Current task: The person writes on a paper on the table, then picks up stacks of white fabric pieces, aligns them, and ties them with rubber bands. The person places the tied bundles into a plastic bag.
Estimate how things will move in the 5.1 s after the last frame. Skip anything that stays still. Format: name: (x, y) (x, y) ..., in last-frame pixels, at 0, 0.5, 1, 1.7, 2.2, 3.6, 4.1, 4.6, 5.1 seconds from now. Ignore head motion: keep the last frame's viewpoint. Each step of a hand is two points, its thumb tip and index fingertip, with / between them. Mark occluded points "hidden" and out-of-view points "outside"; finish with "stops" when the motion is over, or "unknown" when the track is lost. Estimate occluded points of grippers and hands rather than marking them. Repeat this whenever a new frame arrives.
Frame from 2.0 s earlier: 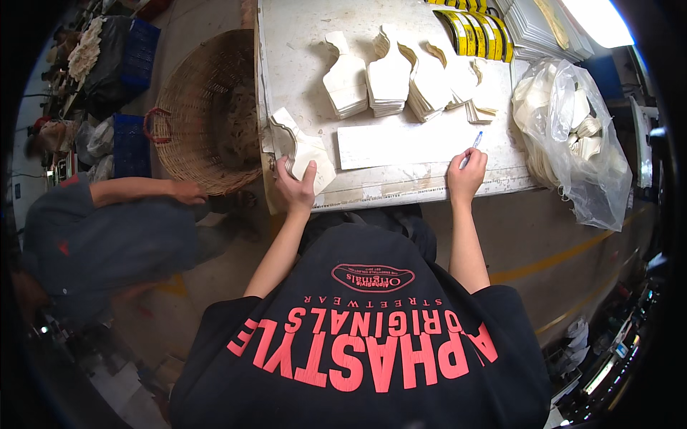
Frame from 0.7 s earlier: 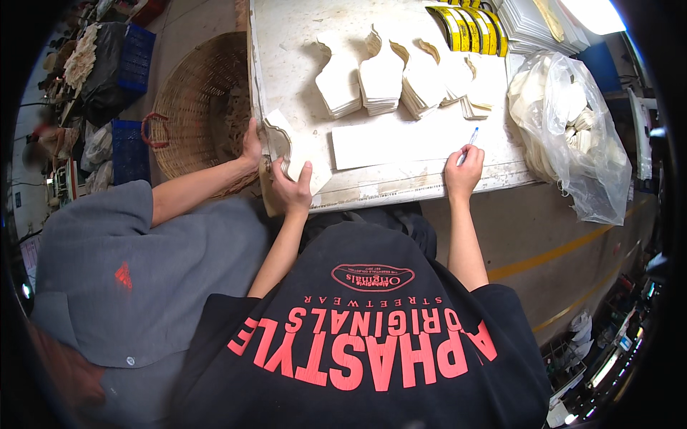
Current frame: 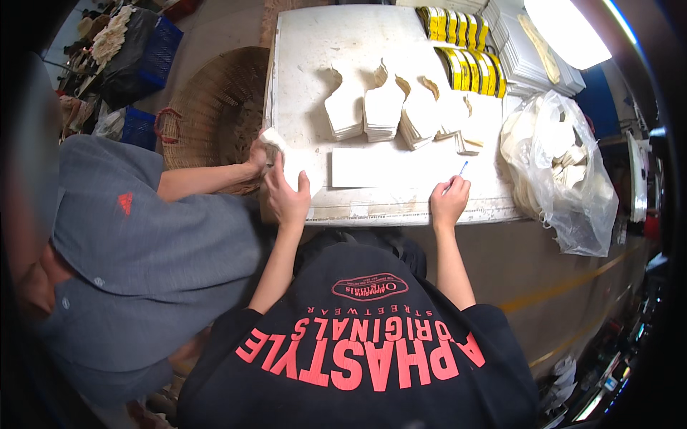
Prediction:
stack of white fabric pieces: (283, 161) (288, 173) (288, 173) (288, 173) (288, 173) (288, 173) (288, 173) (285, 157) (297, 158)
small stack of white fabric pieces: (470, 131) (470, 131) (470, 131) (470, 131) (470, 131) (470, 119) (474, 114) (459, 92) (454, 94)
left hand: (302, 173)/(279, 156) (339, 207)/(332, 181) (342, 208)/(333, 181) (341, 207)/(337, 179) (341, 206)/(336, 179) (374, 231)/(353, 199) (372, 230)/(349, 205) (324, 179)/(298, 153) (313, 180)/(295, 156)
right hand: (448, 184)/(451, 181) (442, 180)/(447, 178) (438, 180)/(444, 178) (437, 182)/(443, 179) (437, 181)/(443, 178) (450, 141)/(461, 116) (465, 128)/(472, 115) (431, 122)/(443, 103) (435, 129)/(446, 104)

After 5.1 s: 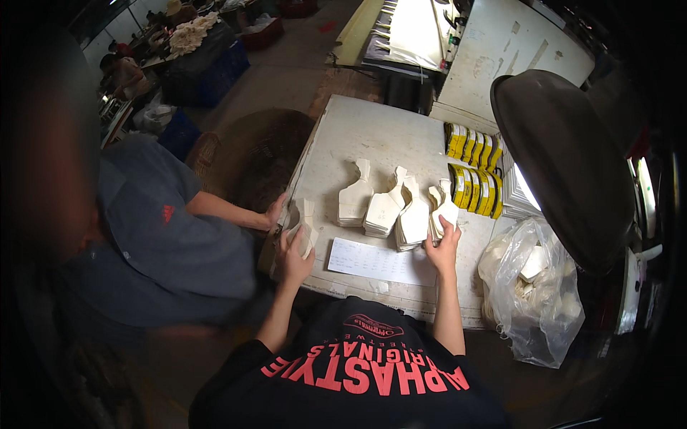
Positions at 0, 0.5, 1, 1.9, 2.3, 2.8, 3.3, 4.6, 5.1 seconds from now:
stack of white fabric pieces: (304, 228) (358, 189) (353, 194) stops
small stack of white fabric pieces: (447, 209) (444, 208) (471, 214) (442, 211) (441, 221) (439, 233) stops
rubber-banded bundle of white fabric pieces: (437, 218) (437, 218) (437, 218) (389, 220) (392, 219) (374, 234) (381, 248) (385, 241) (418, 275)
left hand: (311, 251)/(303, 226) (356, 219)/(360, 189) (347, 213)/(351, 198) (388, 228)/(375, 212) (385, 227)/(382, 218) (362, 241)/(377, 231) (365, 254)/(377, 240) (362, 244)/(377, 242) (396, 264)/(427, 279)
right hand: (426, 235)/(441, 216) (427, 239)/(448, 210) (455, 237)/(478, 220) (427, 238)/(445, 219) (420, 222)/(434, 199) (399, 235)/(394, 229) (403, 246)/(406, 236) (394, 282)/(389, 276) (450, 289)/(436, 294)

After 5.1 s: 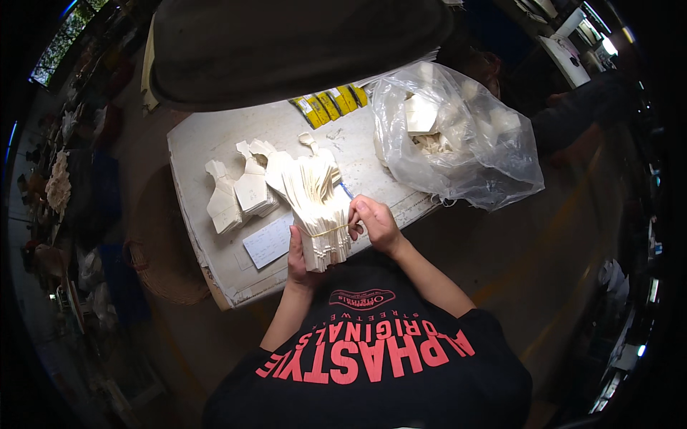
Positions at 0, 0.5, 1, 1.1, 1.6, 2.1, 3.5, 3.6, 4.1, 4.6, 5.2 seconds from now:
rubber-banded bundle of white fabric pieces: (320, 217) (406, 208) (413, 202) (402, 204) (401, 218) (400, 215) (402, 234) (396, 228) (412, 231) (439, 225) (454, 269)
left hand: (289, 226)/(330, 213) (391, 214)/(381, 191) (389, 205)/(381, 189) (381, 211)/(372, 195) (395, 231)/(361, 208) (393, 227)/(359, 201) (390, 259)/(381, 241) (394, 266)/(376, 240) (376, 248)/(382, 234) (393, 258)/(406, 227) (440, 294)/(430, 253)
right hand: (356, 205)/(349, 219) (423, 226)/(423, 233) (439, 240)/(438, 232) (429, 235)/(426, 224) (418, 239)/(398, 229) (417, 231)/(400, 217) (431, 270)/(437, 242) (436, 268)/(440, 255) (503, 249)/(493, 264) (558, 216)/(523, 180) (494, 246)/(445, 219)

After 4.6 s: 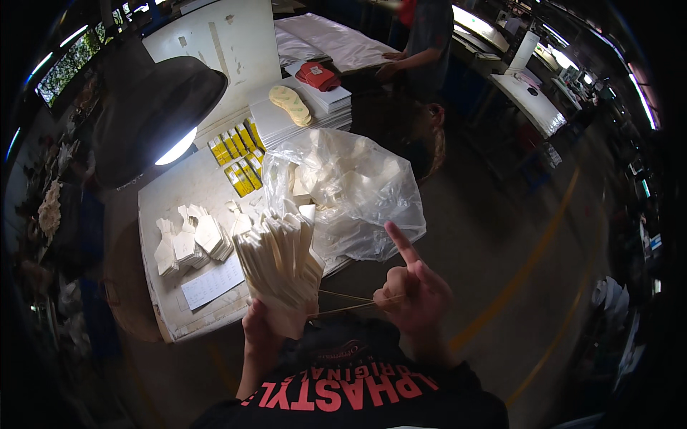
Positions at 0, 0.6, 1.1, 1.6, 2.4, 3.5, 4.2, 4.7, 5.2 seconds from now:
rubber-banded bundle of white fabric pieces: (281, 273) (328, 320) (319, 320) (311, 308) (299, 293) (316, 303) (327, 312) (309, 314) (319, 314)
left hand: (248, 299)/(280, 278) (303, 339)/(310, 304) (302, 351)/(302, 317) (307, 332)/(311, 302) (308, 304)/(309, 295) (319, 321)/(316, 303) (329, 332)/(321, 316) (297, 286)/(310, 283) (314, 319)/(313, 288)
right hand: (429, 260)/(387, 227) (368, 297)/(329, 274) (341, 292)/(316, 290) (354, 272)/(317, 271) (365, 269)/(331, 261) (368, 266)/(330, 261) (352, 271)/(321, 270) (355, 319)/(341, 312) (355, 293)/(353, 286)

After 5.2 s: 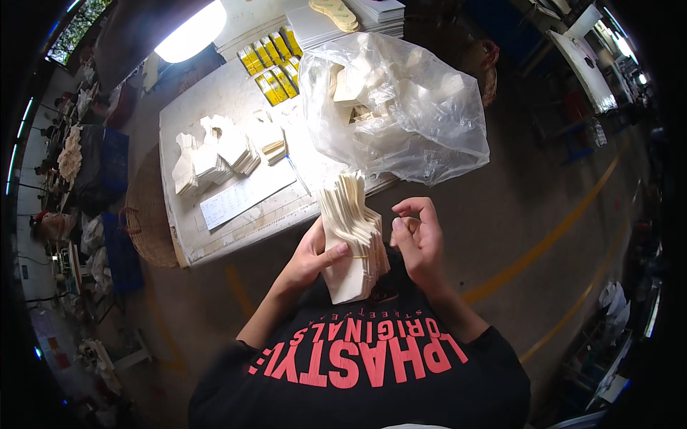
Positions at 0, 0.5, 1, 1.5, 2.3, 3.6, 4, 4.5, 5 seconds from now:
rubber-banded bundle of white fabric pieces: (351, 240) (348, 236) (353, 233) (353, 233) (346, 216) (343, 215) (337, 206) (341, 212) (344, 215)
left hand: (346, 246)/(347, 209) (346, 230)/(348, 212) (353, 243)/(349, 210) (353, 238)/(354, 216) (343, 223)/(348, 209) (346, 214)/(353, 212) (344, 211)/(351, 206) (340, 212)/(344, 210) (351, 220)/(351, 208)
right hand: (398, 220)/(396, 211) (351, 241)/(365, 204) (372, 227)/(372, 206) (368, 227)/(370, 216) (363, 220)/(362, 204) (357, 214)/(364, 205) (357, 219)/(352, 206) (357, 218)/(364, 192) (357, 215)/(367, 199)

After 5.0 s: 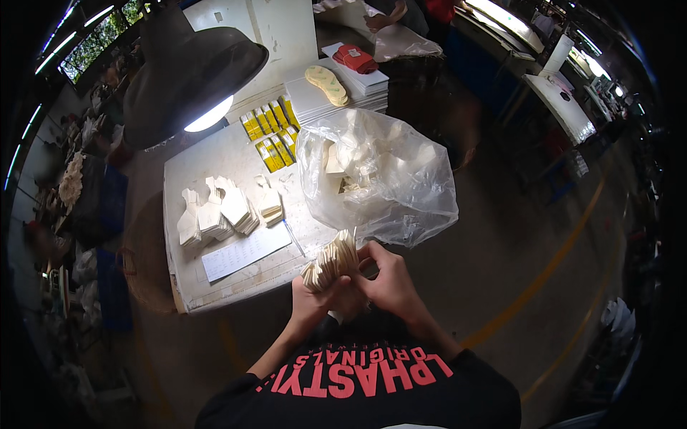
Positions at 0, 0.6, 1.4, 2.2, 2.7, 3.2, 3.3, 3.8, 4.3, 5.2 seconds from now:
rubber-banded bundle of white fabric pieces: (335, 271) (321, 276) (241, 279) (209, 259) (223, 240) (227, 235) (222, 233) (221, 238) (214, 236) (229, 248)
left hand: (341, 275)/(341, 266) (325, 265)/(330, 253) (244, 265)/(247, 254) (196, 253)/(219, 244) (217, 234)/(239, 235) (219, 227)/(236, 227) (219, 228)/(235, 227) (218, 233)/(235, 231) (215, 231)/(231, 230) (212, 270)/(229, 239)
right hand: (346, 271)/(355, 258) (337, 272)/(336, 254) (246, 263)/(258, 234) (222, 269)/(213, 257) (238, 260)/(236, 254) (242, 246)/(240, 239) (236, 248)/(235, 242) (234, 254)/(235, 249) (256, 257)/(266, 266) (309, 194)/(289, 189)

